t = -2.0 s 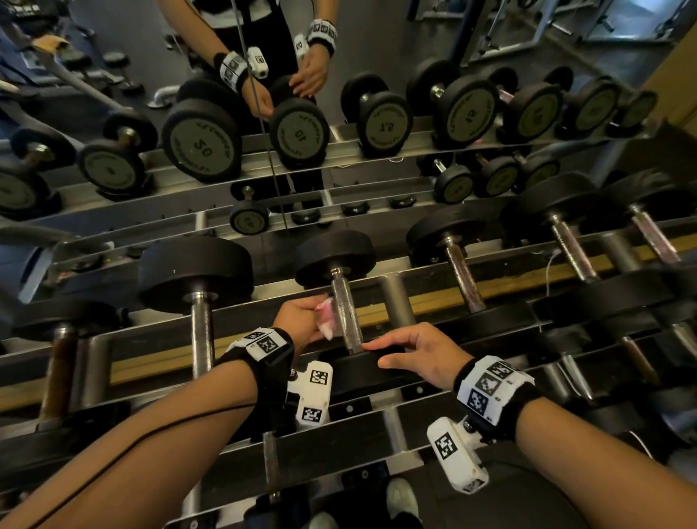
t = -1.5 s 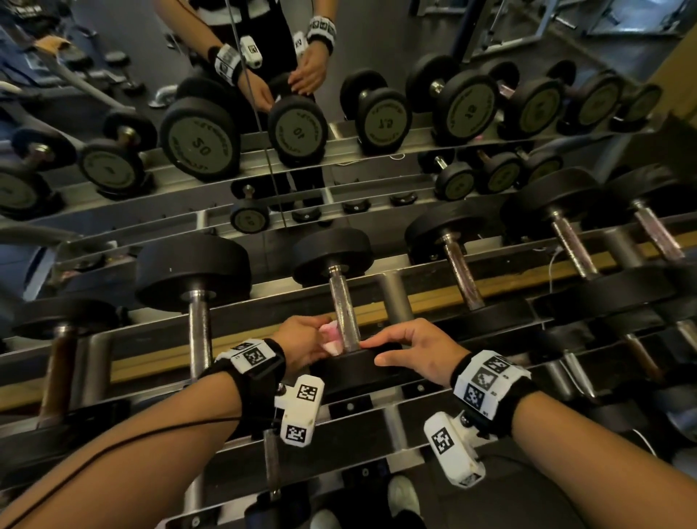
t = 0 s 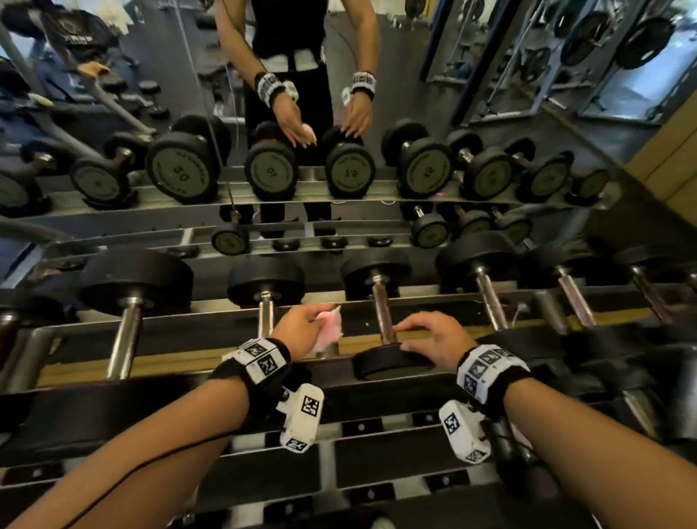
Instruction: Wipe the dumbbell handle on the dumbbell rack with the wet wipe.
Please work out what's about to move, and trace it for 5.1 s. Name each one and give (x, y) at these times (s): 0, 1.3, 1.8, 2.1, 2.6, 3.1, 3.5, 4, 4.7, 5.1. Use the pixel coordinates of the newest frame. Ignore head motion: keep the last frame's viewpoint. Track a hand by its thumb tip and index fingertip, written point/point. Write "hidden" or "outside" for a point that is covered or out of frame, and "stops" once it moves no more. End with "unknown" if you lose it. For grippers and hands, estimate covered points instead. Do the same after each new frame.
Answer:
pinkish-white wet wipe: (329, 327) (368, 311) (380, 296) (383, 324) (379, 295) (384, 326) (374, 281) (396, 315) (387, 301) (386, 300)
left hand: (324, 322)/(334, 313) (368, 306)/(377, 306) (374, 308)/(386, 307) (377, 333)/(390, 331) (373, 304)/(385, 295) (374, 337)/(390, 335) (361, 282)/(377, 275) (384, 317)/(396, 311) (373, 307)/(386, 300) (385, 314)/(393, 303)
right hand: (401, 350)/(394, 334) (405, 343)/(407, 341) (406, 342)/(407, 342) (406, 344)/(405, 343) (407, 344)/(407, 346) (407, 345)/(405, 344) (407, 345)/(405, 343) (408, 344)/(405, 341) stops

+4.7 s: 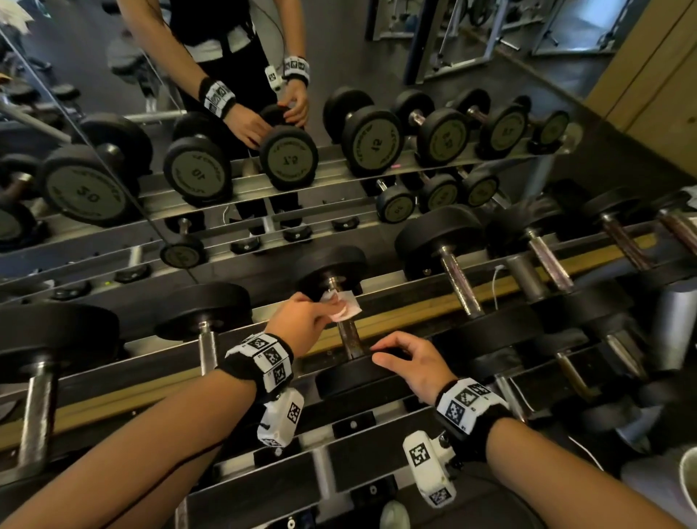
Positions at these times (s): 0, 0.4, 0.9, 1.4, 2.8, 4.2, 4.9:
pinkish-white wet wipe: (344, 305) (342, 305) (347, 297) (352, 316) (344, 338) (320, 299) (338, 342)
left hand: (329, 316)/(344, 304) (343, 322)/(351, 307) (347, 303)/(354, 297) (350, 303)/(358, 300) (349, 342)/(356, 337) (336, 367)/(328, 361) (339, 365)/(334, 365)
right hand: (374, 359)/(373, 351) (374, 359)/(373, 351) (373, 358)/(374, 352) (374, 358)/(373, 352) (374, 357)/(372, 351) (326, 301)/(327, 298) (351, 337)/(335, 349)

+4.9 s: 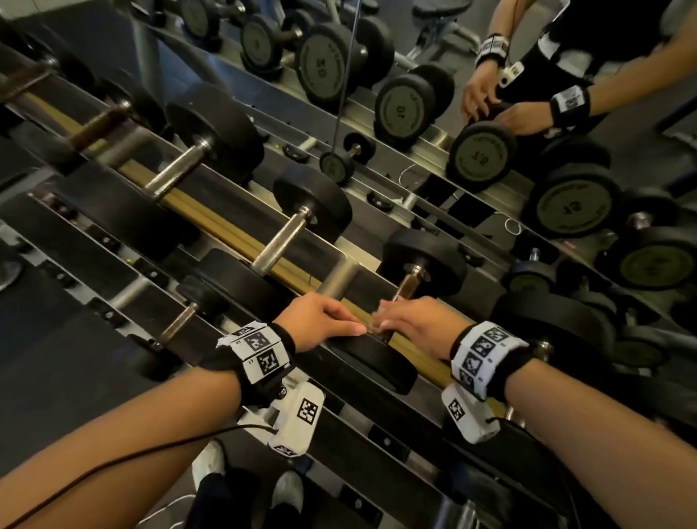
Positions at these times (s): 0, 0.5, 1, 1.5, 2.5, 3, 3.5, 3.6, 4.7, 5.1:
pinkish-white wet wipe: (378, 317) (389, 298) (377, 312) (396, 313) (427, 317) (418, 310) (414, 323) (423, 305) (418, 302) (409, 319)
left hand: (362, 331)/(359, 327) (362, 330)/(359, 328) (364, 332)/(359, 328) (364, 331)/(361, 327) (367, 330)/(378, 331) (368, 331)/(378, 332) (367, 331)/(379, 332) (366, 331)/(379, 331) (366, 331)/(374, 331) (366, 331)/(374, 331)
right hand: (391, 324)/(371, 319) (418, 320)/(380, 312) (386, 311)/(372, 309) (382, 327)/(367, 327) (437, 307)/(433, 296) (417, 297)/(415, 295) (414, 322)/(418, 316) (418, 305)/(424, 302) (417, 298)/(418, 299) (408, 317)/(412, 316)

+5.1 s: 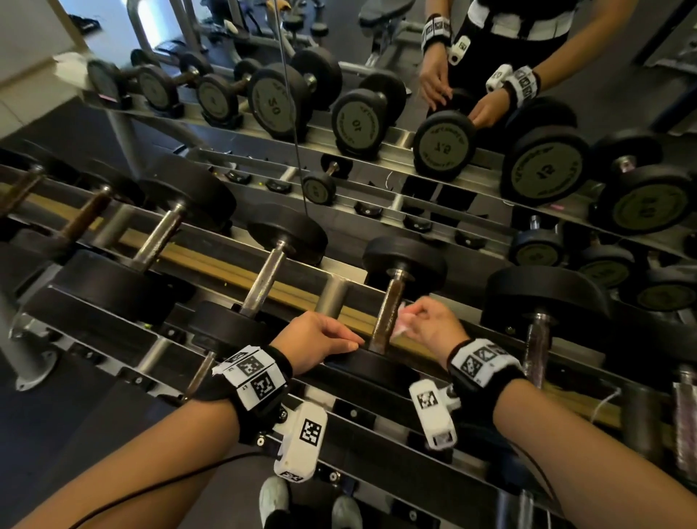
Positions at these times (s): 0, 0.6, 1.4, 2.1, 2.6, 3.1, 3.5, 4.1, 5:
pinkish-white wet wipe: (401, 323) (404, 309) (405, 316) (407, 320) (423, 327) (457, 354) (526, 371) (581, 401) (566, 377)
left hand: (354, 346)/(362, 344) (354, 346)/(362, 344) (353, 347)/(362, 342) (374, 307)/(381, 305) (400, 330)/(398, 325) (444, 346)/(452, 336) (494, 373)/(522, 368) (572, 410)/(562, 387) (550, 403)/(530, 384)
right hand: (400, 321)/(402, 320) (402, 307)/(402, 306) (406, 312)/(406, 311) (417, 301)/(417, 301) (439, 307)/(432, 303) (465, 356)/(471, 326) (544, 371)/(532, 356) (588, 413)/(586, 382) (576, 377)/(565, 370)

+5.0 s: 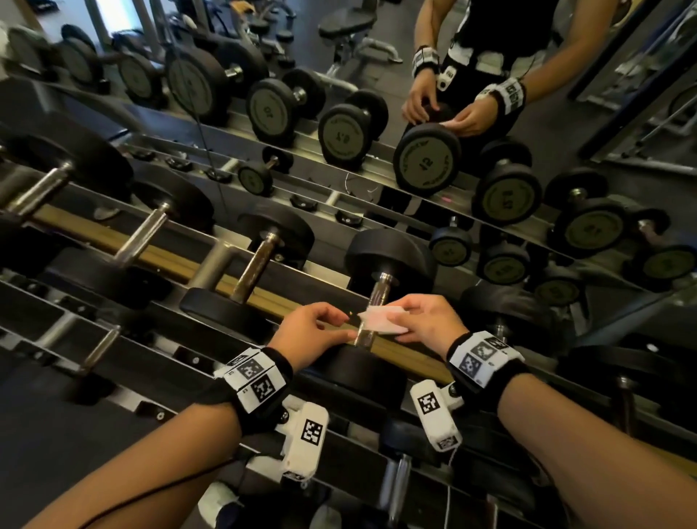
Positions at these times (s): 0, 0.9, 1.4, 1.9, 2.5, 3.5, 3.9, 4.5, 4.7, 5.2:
pinkish-white wet wipe: (382, 320) (373, 303) (379, 291) (370, 290) (376, 329) (369, 304) (385, 346) (410, 300) (395, 305) (387, 342)
left hand: (358, 336)/(349, 324) (347, 350)/(342, 333) (344, 349)/(348, 341) stops
right hand: (389, 319)/(384, 314) (374, 316)/(364, 311) (383, 302)/(370, 293) (383, 293)/(368, 282) (379, 322)/(364, 321) (375, 315)/(360, 307) (386, 341)/(374, 338) (420, 295)/(416, 293) (394, 305)/(392, 294) (386, 339)/(375, 331)

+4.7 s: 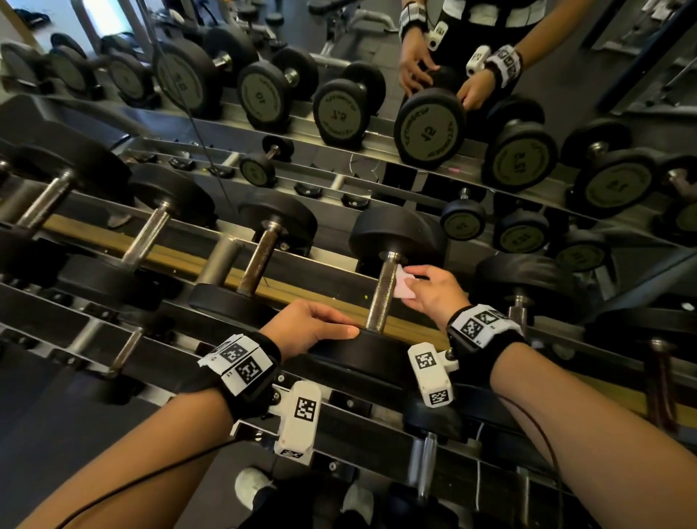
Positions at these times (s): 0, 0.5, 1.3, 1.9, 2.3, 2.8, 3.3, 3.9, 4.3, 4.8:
pinkish-white wet wipe: (404, 284) (398, 322) (390, 327) (393, 301) (390, 316) (419, 295) (404, 290) (407, 293) (398, 310) (400, 302)
right hand: (403, 284)/(400, 273) (397, 319)/(385, 311) (388, 332)/(378, 329) (391, 303)/(378, 291) (386, 324)/(374, 313) (428, 291)/(417, 285) (406, 288)/(398, 267) (418, 297)/(415, 291) (397, 312)/(395, 302) (399, 305)/(402, 296)

